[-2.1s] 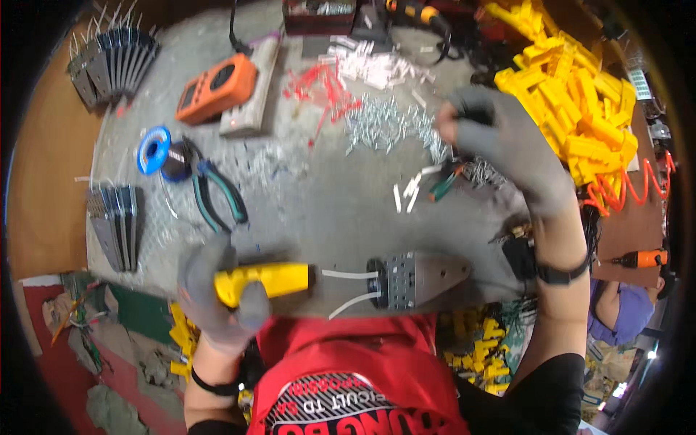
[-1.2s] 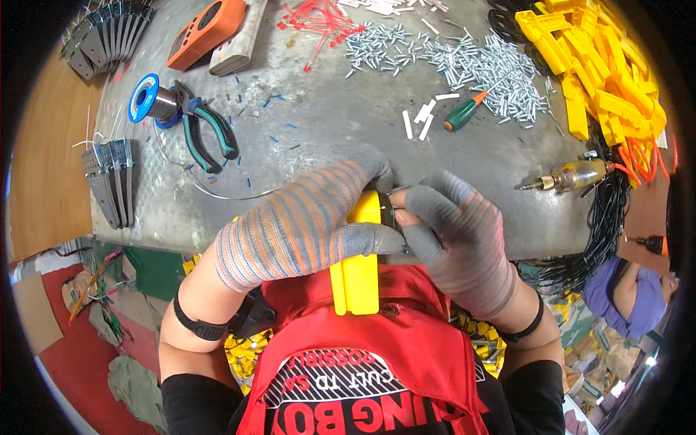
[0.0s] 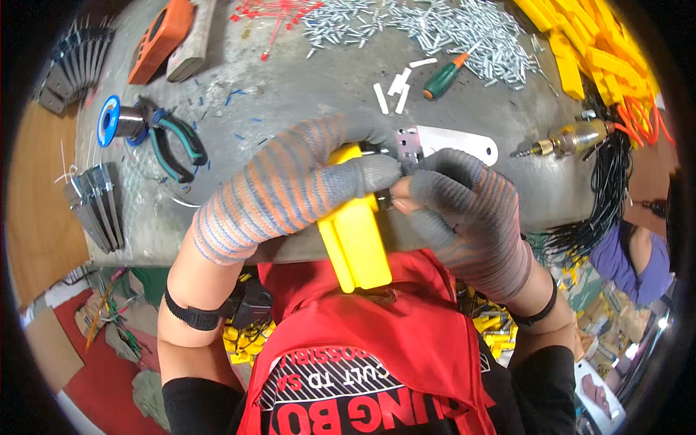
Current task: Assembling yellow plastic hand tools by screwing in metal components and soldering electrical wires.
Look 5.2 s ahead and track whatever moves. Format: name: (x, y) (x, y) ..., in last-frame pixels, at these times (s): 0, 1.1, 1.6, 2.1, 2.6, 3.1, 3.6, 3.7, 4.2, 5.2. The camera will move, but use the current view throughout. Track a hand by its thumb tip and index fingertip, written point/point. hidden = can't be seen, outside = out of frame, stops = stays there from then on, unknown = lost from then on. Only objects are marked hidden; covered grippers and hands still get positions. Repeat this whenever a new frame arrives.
yellow plastic handle housing: (350, 223) (370, 237) (359, 223) (356, 228) (354, 229) (356, 232) (356, 231) (357, 236) (353, 224) (486, 191)
metal heating plate with perforated guard: (435, 148) (435, 161) (437, 155) (429, 158) (426, 160) (425, 159) (422, 174) (425, 176) (422, 161) hidden
brass-colored pneumatic screwdriver: (572, 138) (611, 183) (542, 163) (526, 159) (523, 159) (514, 161) (513, 136) (518, 139) (538, 144) (596, 160)
left hand: (392, 179)/(383, 166) (380, 169)/(371, 161) (389, 161)/(377, 157) (390, 163)/(377, 163) (389, 168)/(380, 164) (392, 166)/(384, 160) (393, 210)/(370, 158) (394, 213)/(372, 159) (395, 203)/(384, 136) (380, 225)/(352, 80)
right hand: (410, 208)/(407, 194) (615, 167)/(605, 138) (586, 151)/(547, 105) (557, 147)/(529, 114) (559, 148)/(528, 115) (557, 149)/(526, 112) (552, 122)/(523, 96) (553, 121)/(524, 96) (583, 135)/(553, 102) (446, 213)/(444, 158)

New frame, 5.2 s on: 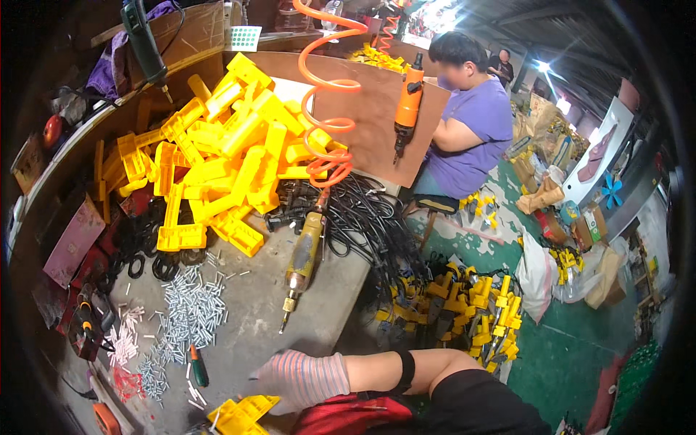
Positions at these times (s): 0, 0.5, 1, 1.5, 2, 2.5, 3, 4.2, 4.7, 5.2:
yellow plastic handle housing: (239, 417) (240, 411) outside outside stops
black power cord: hidden hidden (371, 140) (176, 424) (251, 388) (226, 351) (225, 353) (226, 351) (229, 343) (207, 370)
white insulating sleeve: hidden hidden hidden hidden hidden hidden (185, 397) (222, 415) (221, 382) (202, 401)
left hand: outside/(169, 430) outside outside outside outside outside (187, 410)/(180, 400) (191, 410)/(188, 400) (179, 382)/(173, 376) outside/(170, 434)
right hand: (279, 412)/(245, 394) (342, 161)/(344, 160) (370, 154)/(374, 148) outside/(193, 411) (256, 376)/(227, 340) (254, 426)/(256, 422) (219, 411)/(226, 409) (222, 426)/(208, 403) (215, 393)/(222, 395) (197, 412)/(201, 410)

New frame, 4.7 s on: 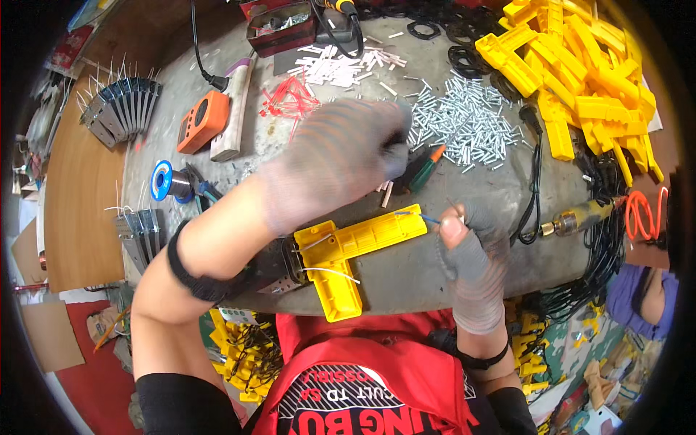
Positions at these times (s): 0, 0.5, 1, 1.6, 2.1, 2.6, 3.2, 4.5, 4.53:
black power cord: (531, 212) (508, 214) (501, 213) (501, 216) (511, 202) (510, 199) (477, 222) (471, 232) (471, 232)
indicator light with red leads: hidden hidden hidden hidden hidden (289, 131) (337, 215) (329, 254) (329, 254)
white insulating sleeve: (461, 221) (426, 219) (412, 229) (382, 233) hidden hidden hidden hidden hidden
white insulating sleeve: hidden (327, 208) (344, 224) (373, 237) hidden hidden hidden hidden hidden
left hand: (396, 162)/(391, 149) (327, 214)/(318, 202) (328, 229)/(325, 221) (355, 249)/(354, 205) (246, 251)/(237, 233) (275, 166)/(267, 162) (320, 251)/(312, 244) (320, 269)/(323, 259) (319, 270)/(322, 261)
right hand: (442, 222)/(436, 228) (401, 218)/(402, 218) (388, 230)/(390, 228) (396, 244)/(398, 238) (391, 256)/(385, 253) (414, 233)/(409, 255) (344, 237)/(349, 220) (360, 267)/(363, 260) (359, 266)/(363, 259)

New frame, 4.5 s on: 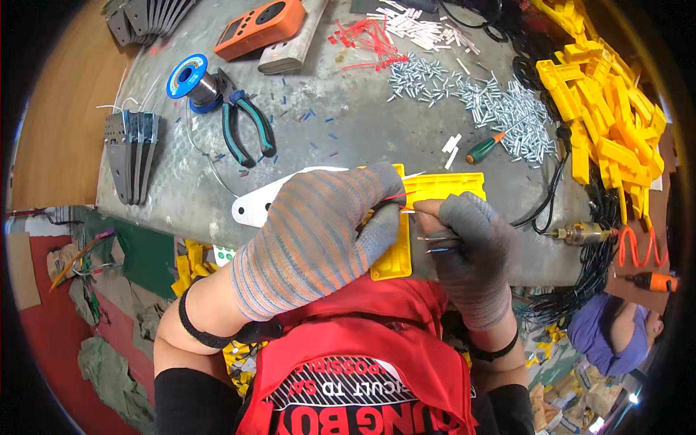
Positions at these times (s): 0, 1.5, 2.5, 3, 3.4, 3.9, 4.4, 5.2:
black power cord: (546, 204) (526, 194) (526, 197) (535, 201) (539, 195) (539, 195) (539, 195) (542, 203)
indicator light with red leads: (396, 199) (390, 209) hidden hidden (388, 163) (393, 174) (398, 184) (371, 196)
left hand: (387, 213)/(388, 204) (390, 227)/(391, 204) (379, 226)/(387, 212) (377, 227)/(377, 217) (386, 181)/(390, 167) (381, 178)/(383, 160) (391, 197)/(387, 181) (389, 203)/(386, 188)
right hand: (423, 219)/(427, 212) (411, 218)/(418, 222) (411, 220)/(419, 215) (406, 232)/(414, 223) (451, 198)/(451, 181) (421, 208)/(415, 187) (425, 183)/(428, 178) (450, 197)/(448, 191)

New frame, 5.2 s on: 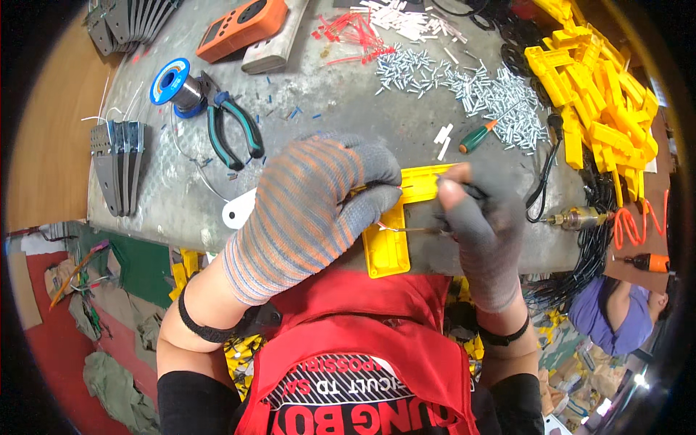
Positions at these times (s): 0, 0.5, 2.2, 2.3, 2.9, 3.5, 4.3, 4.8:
black power cord: (539, 190) (539, 186) (504, 221) stops
black and orange soldering iron: hidden hidden outside outside outside hidden (555, 154) (561, 160)
indicator light with red leads: (364, 191) hidden (348, 213) stops
strand of solder wire: (207, 183) (207, 183) (158, 146) (160, 146) (147, 166) (180, 157) (380, 204) (376, 205)
left hand: (384, 199)/(380, 184) (387, 202)/(386, 183) (221, 208)/(223, 193) (211, 212)/(214, 199) (228, 231)/(237, 186) (285, 214)/(313, 186) (341, 199)/(387, 181) (312, 203)/(356, 182)
right hand: (447, 189)/(444, 183) (415, 193)/(417, 188) (472, 180)/(458, 171) (467, 181)/(454, 172) (463, 40)/(473, 13) outside (571, 136)/(545, 121) (583, 141)/(556, 127)

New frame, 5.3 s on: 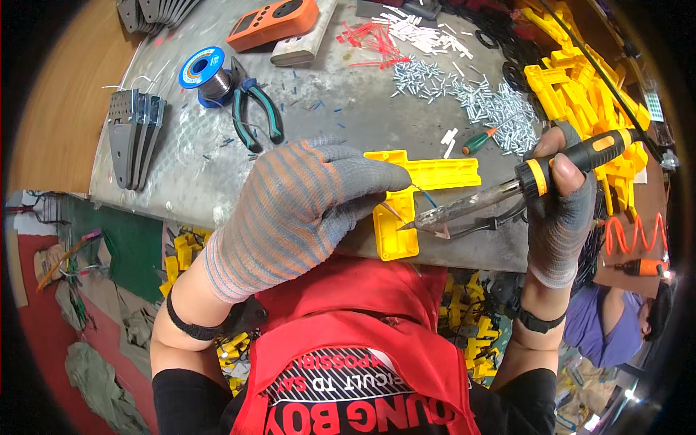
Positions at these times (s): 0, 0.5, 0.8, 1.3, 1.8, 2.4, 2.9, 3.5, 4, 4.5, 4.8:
black and orange soldering iron: (541, 176) (539, 176) (548, 174) (511, 3) outside stops
white insulating sleeve: (440, 235) (440, 235) (440, 235) hidden hidden hidden hidden hidden (421, 211) (415, 207) (414, 205)
white insulating sleeve: (446, 229) (446, 229) (446, 229) hidden hidden (432, 203) (414, 196) (435, 195) hidden hidden hidden
strand of solder wire: (391, 213) (387, 215) (179, 152) (201, 155) stops
left hand: (366, 207)/(394, 180) (365, 215)/(391, 189) (266, 190)/(271, 171) (393, 238)/(401, 225) (389, 206)/(392, 195) (378, 219)/(383, 205) (375, 216)/(377, 199) (380, 222)/(390, 204) (412, 212)/(408, 190) (399, 204)/(399, 190) (398, 207)/(395, 192)
right hand: (562, 154)/(536, 144) (566, 154)/(539, 141) (577, 155)/(553, 140) (493, 3)/outside (442, 133)/(433, 117) (421, 213)/(416, 205) (396, 212)/(398, 205) (423, 210)/(427, 208) (438, 201)/(441, 208) (423, 203)/(430, 195) (421, 195)/(422, 199)

